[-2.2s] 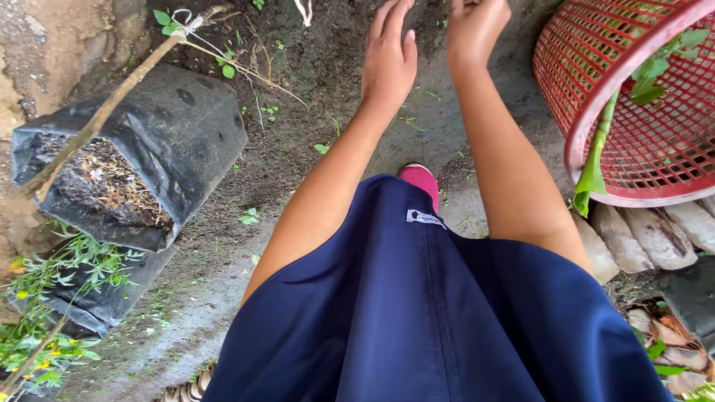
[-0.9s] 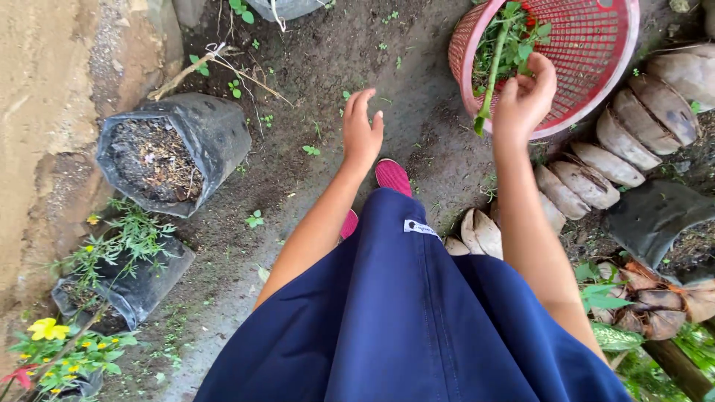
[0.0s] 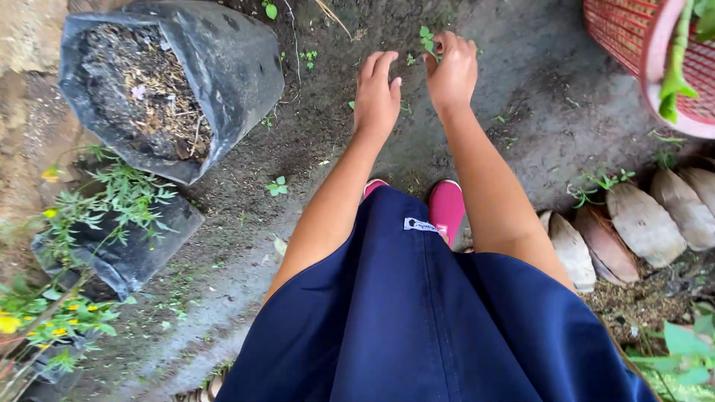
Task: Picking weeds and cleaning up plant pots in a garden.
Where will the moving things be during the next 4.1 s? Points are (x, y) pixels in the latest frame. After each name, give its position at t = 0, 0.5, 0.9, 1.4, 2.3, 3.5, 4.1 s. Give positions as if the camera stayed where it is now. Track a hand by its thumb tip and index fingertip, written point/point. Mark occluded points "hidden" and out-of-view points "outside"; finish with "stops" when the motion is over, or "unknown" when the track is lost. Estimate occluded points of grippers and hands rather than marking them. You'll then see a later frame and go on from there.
left hand: (398, 82)/(394, 54) (397, 71)/(391, 43) (348, 45)/(333, 13) (297, 21)/outside (280, 36)/(256, 4) outside (308, 65)/(287, 42)
right hand: (430, 57)/(437, 42) (430, 35)/(429, 32) outside outside outside outside outside

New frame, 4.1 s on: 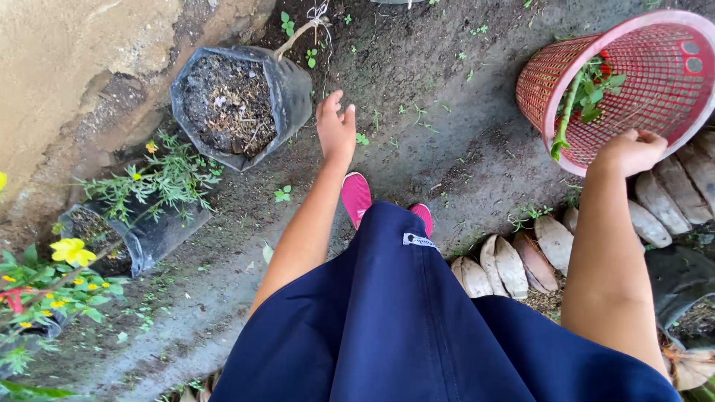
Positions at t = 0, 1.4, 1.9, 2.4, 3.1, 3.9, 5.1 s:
small round-leaved weed: (362, 138) (362, 138) (362, 138) (362, 138) (357, 132) (378, 112) hidden
left hand: (350, 104)/(339, 89) (331, 127)/(328, 113) (329, 123)/(327, 108) (329, 133)/(329, 120) (338, 164)/(336, 151) (344, 148)/(343, 135) (373, 122)/(373, 115)

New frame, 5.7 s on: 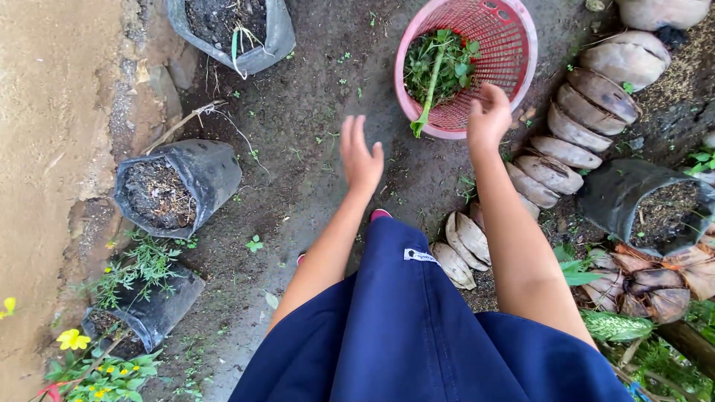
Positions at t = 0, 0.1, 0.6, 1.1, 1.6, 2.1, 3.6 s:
red plastic mesh basket: (466, 67) (466, 67) (486, 53) (399, 145) (356, 184) (366, 192) (454, 180)
left hand: (375, 144)/(354, 115) (392, 139)/(382, 115) (387, 149)/(377, 134) (327, 202)/(297, 193) (292, 263)/(281, 254) (312, 267)/(305, 260) (245, 269)/(238, 263)
right hand: (473, 102)/(485, 83) (482, 120)/(506, 119) (460, 113)/(458, 115) (427, 180)/(430, 183) (366, 238)/(370, 233) (388, 250)/(394, 243) (258, 268)/(253, 255)

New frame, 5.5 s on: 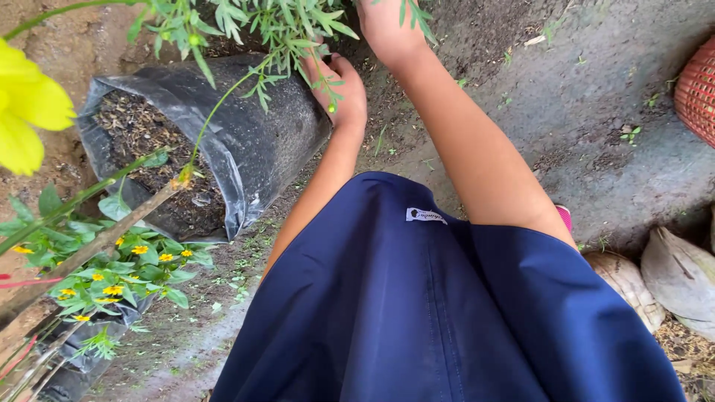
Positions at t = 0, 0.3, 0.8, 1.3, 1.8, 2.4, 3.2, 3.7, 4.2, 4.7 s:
left hand: (335, 57)/(316, 40) (338, 50)/(316, 33) (338, 51)/(306, 37) (341, 57)/(317, 42) (593, 144)/(605, 105) outside (484, 177)/(483, 153) (489, 112)/(494, 94) (515, 78)/(529, 56) (508, 72)/(517, 67)

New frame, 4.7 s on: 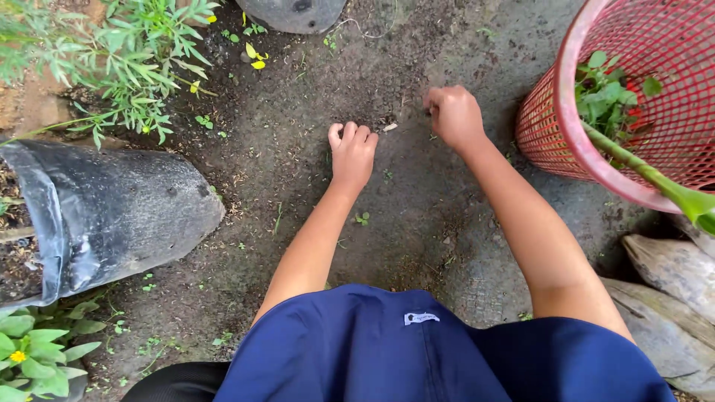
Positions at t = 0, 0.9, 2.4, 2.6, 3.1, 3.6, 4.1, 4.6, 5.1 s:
left hand: (369, 144)/(373, 138) (365, 138)/(365, 140) (403, 98)/(403, 93) (528, 31)/(529, 20) outside unknown
right hand: (436, 107)/(430, 104) (396, 178)/(393, 169) (430, 109)/(428, 103) (555, 31)/(561, 20) outside unknown

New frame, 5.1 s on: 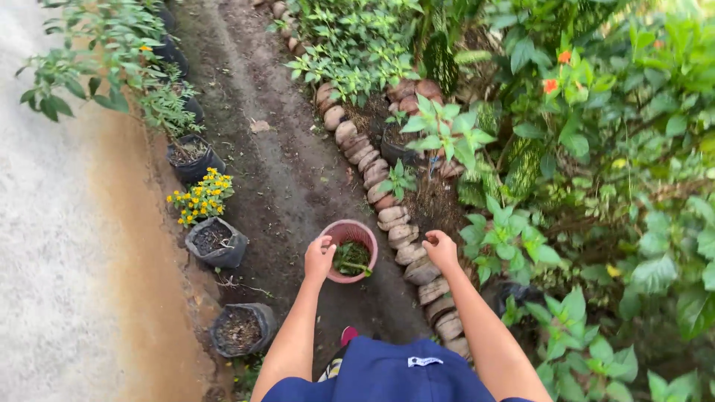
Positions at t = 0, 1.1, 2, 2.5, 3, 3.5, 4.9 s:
left hand: (337, 245)/(331, 235) (433, 270)/(433, 260) (442, 263)/(445, 257) (456, 306)/(461, 302) (486, 381)/(491, 376) outside (462, 317)/(464, 311)
right hand: (424, 242)/(429, 234) (533, 343)/(539, 339) (503, 382)/(510, 381) outside outside outside outside

